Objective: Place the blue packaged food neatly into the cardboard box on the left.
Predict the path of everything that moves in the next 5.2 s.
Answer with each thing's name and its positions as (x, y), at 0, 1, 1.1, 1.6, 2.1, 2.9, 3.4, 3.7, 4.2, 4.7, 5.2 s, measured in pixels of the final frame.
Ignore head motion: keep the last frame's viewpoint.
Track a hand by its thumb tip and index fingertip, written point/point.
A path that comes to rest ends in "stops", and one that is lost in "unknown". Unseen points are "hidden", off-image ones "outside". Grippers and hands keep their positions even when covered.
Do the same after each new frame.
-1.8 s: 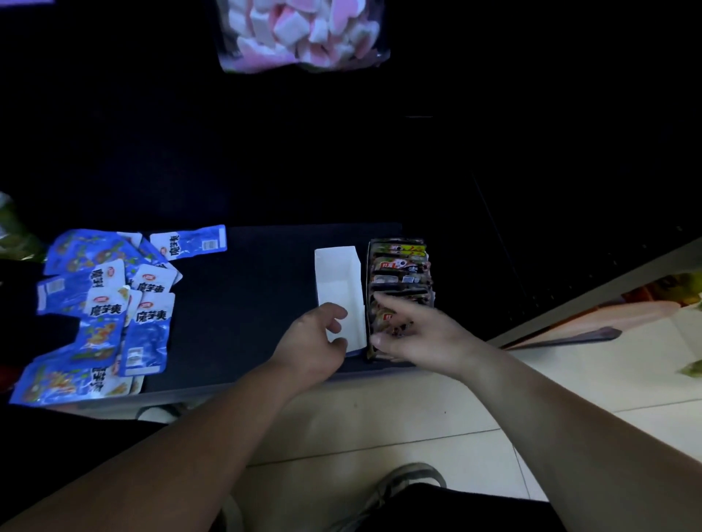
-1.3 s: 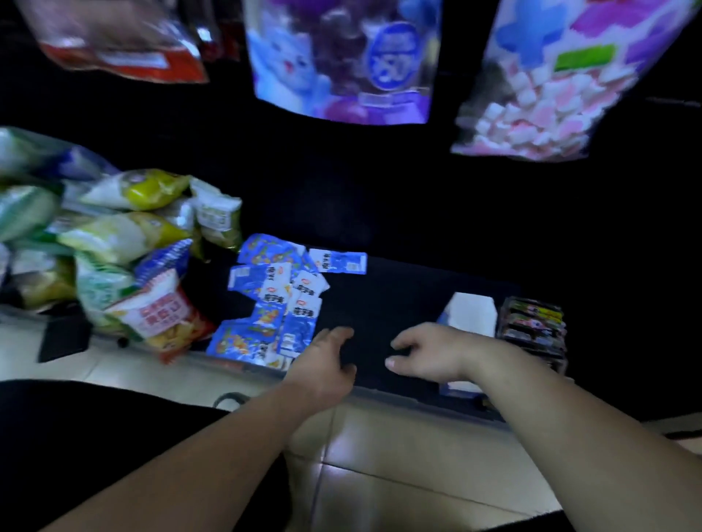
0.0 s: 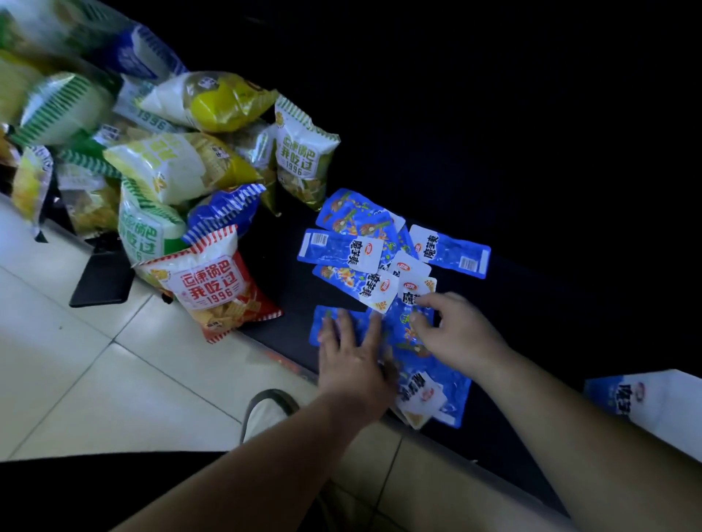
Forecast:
bunch of blue snack packets: (400, 362) (432, 382) (435, 379) (444, 387) (446, 380) (441, 369) (446, 367) (451, 366) (458, 362) (452, 358) (457, 361)
bunch of blue snack packets: (373, 247) (420, 267) (434, 267) (439, 298) (495, 308) stops
left hand: (398, 356)/(380, 310) (426, 300)/(424, 272) (415, 284)/(414, 260) (420, 405)/(409, 329) (403, 372)/(384, 325) (459, 418)/(430, 358) (428, 387)/(415, 338) (430, 375)/(409, 327) (443, 388)/(439, 346) (440, 431)/(444, 397) (430, 387)/(430, 346)
right hand: (412, 310)/(413, 299) (437, 272)/(448, 260) (442, 276)/(456, 259) (450, 327)/(466, 311) (465, 404)/(508, 324) (445, 333)/(502, 304) (484, 394)/(506, 298) (478, 373)/(516, 360) (452, 369)/(512, 339) (463, 363)/(519, 328) (486, 350)/(498, 325)

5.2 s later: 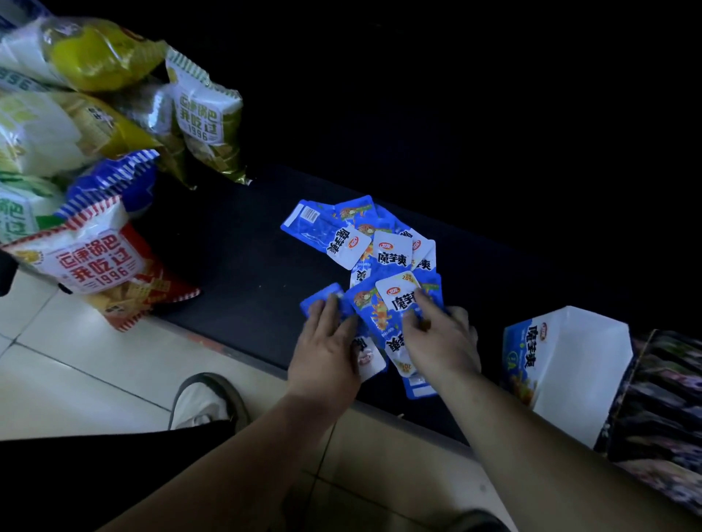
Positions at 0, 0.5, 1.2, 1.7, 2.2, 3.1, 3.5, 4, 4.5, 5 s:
white and blue cardboard box: (568, 371) (568, 371) (568, 371) (568, 371) (568, 371) (568, 371) (568, 371) (568, 371) (502, 399) (522, 391)
bunch of blue snack packets: (386, 324) (393, 318) (408, 323) (432, 326) (496, 322) (665, 312) (685, 314) (642, 324) (568, 310) (569, 344)
left hand: (357, 351)/(357, 311) (379, 331)/(375, 300) (396, 335)/(386, 291) (406, 337)/(425, 297) (476, 313)/(462, 253) (624, 345)/(644, 298) (635, 345)/(650, 306) (591, 343)/(612, 325) (524, 321)/(552, 284) (514, 380)/(536, 340)
right hand: (408, 309)/(421, 284) (404, 316)/(431, 286) (402, 320)/(419, 285) (430, 330)/(442, 277) (481, 327)/(537, 242) (654, 360)/(691, 307) (653, 362)/outside (621, 360)/(663, 318) (565, 345)/(587, 300) (560, 385)/(580, 336)

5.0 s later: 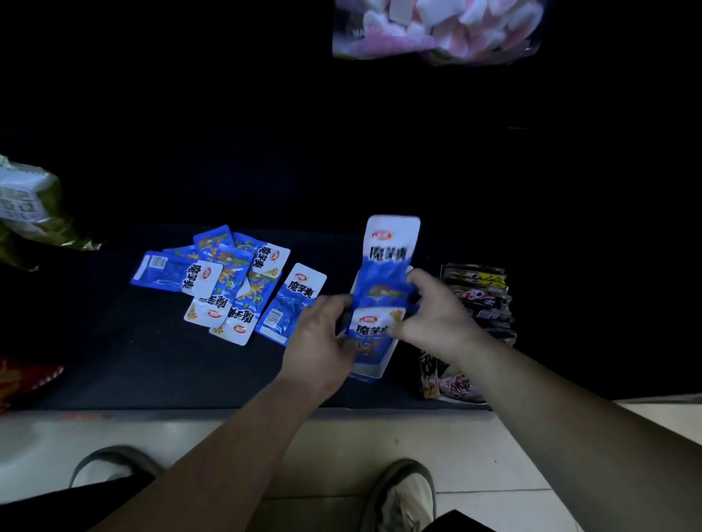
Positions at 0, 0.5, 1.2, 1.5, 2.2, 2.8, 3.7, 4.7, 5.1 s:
white and blue cardboard box: (373, 346) (377, 319) (377, 317) (379, 316) (380, 311) (376, 323) (392, 319) (399, 305) (399, 305)
bunch of blue snack packets: (382, 296) (371, 315) (370, 333) (367, 335) (363, 330) (377, 297) (392, 293) (408, 283) (408, 283)
left hand: (355, 338)/(360, 301) (369, 349)/(363, 299) (362, 344)/(349, 307) (352, 368)/(362, 359) (351, 349)/(339, 309) (354, 347)/(337, 306) (378, 339)/(374, 322) (285, 315)/(273, 294) (209, 280)/(188, 249)
right hand: (383, 329)/(386, 287) (385, 342)/(384, 304) (359, 340)/(366, 301) (365, 351)/(366, 306) (357, 350)/(357, 300) (375, 309)/(379, 248) (392, 288)/(393, 236) (284, 272)/(291, 238) (249, 292)/(280, 265)

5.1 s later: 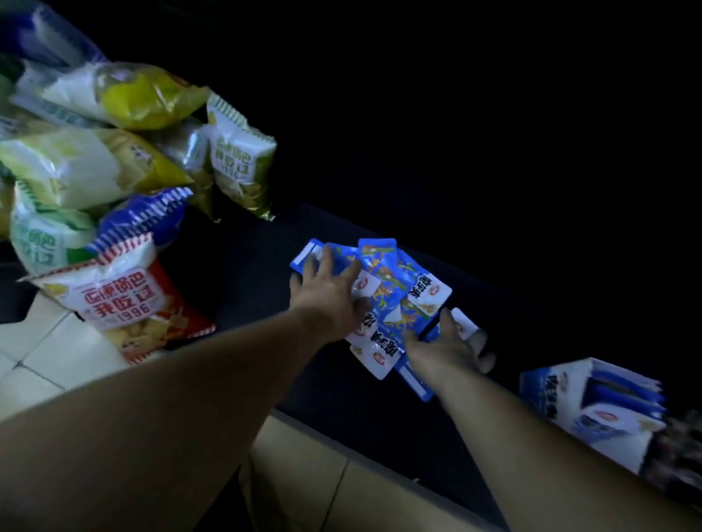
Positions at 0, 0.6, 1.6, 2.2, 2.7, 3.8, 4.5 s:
bunch of blue snack packets: (384, 307) (394, 338) (397, 347) (409, 350) (414, 347) (415, 351) (418, 361)
left hand: (371, 296)/(358, 255) (394, 335)/(396, 295) (385, 341)/(381, 297) (390, 351)/(393, 331) (374, 341)/(378, 307) (388, 348)/(385, 320) (419, 357)/(407, 324)
right hand: (405, 325)/(441, 305) (400, 323)/(431, 300) (403, 342)/(443, 321) (427, 375)/(440, 307) (411, 362)/(446, 315) (403, 358)/(432, 313) (421, 355)/(436, 309)

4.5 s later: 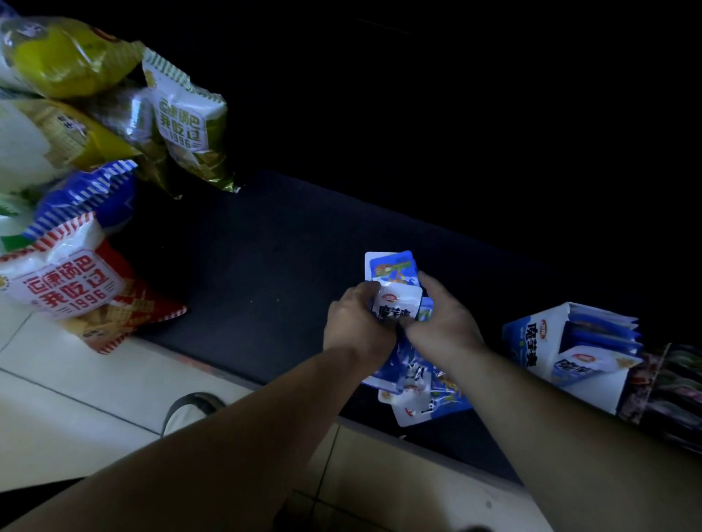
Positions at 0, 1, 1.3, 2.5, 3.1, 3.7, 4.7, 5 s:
bunch of blue snack packets: (399, 324) (411, 309) (421, 352) (446, 383) (563, 400) outside (668, 402) (632, 413)
left hand: (399, 319)/(386, 287) (406, 296)/(395, 252) (418, 349)/(401, 305) (446, 395)/(457, 337) (566, 423)/(606, 349) (682, 447)/outside (586, 441)/(611, 419) (574, 436)/(605, 433)
right hand: (401, 317)/(415, 270) (422, 310)/(413, 245) (437, 357)/(463, 276) (446, 408)/(457, 342) (566, 419)/(570, 292) outside (680, 439)/outside (636, 457)/(684, 462)

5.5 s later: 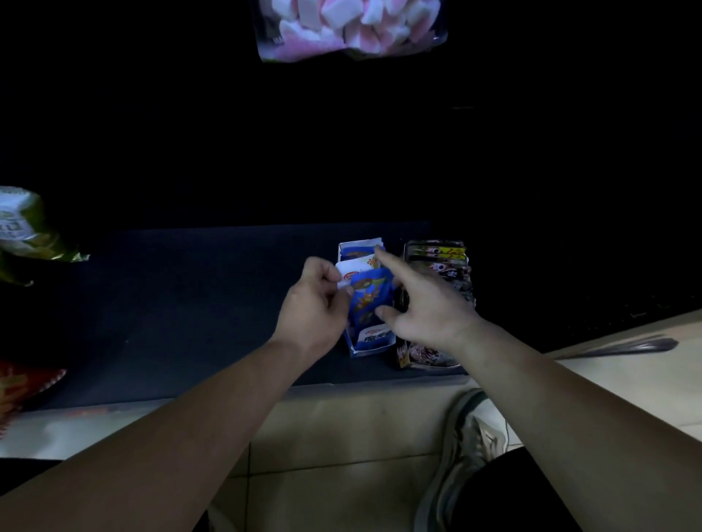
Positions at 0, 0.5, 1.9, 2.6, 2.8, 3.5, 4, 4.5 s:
bunch of blue snack packets: (367, 298) (372, 301) (358, 315) (353, 313) (353, 313) (353, 313) (353, 313) (353, 327)
single blue snack packet: hidden hidden (361, 341) (349, 367) (348, 358) (389, 361) (378, 371) (408, 338)
left hand: (349, 287)/(338, 279) (342, 288)/(356, 284) (347, 355)/(349, 365) (320, 360)/(344, 335) (326, 356)/(337, 332) (364, 374)/(367, 362) (338, 361)/(348, 357) (344, 348)/(351, 340)
right hand: (375, 307)/(381, 241) (394, 302)/(388, 275) (395, 376)/(398, 324) (353, 360)/(362, 332) (394, 349)/(375, 325) (407, 335)/(393, 348) (401, 336)/(398, 340) (427, 311)/(420, 312)

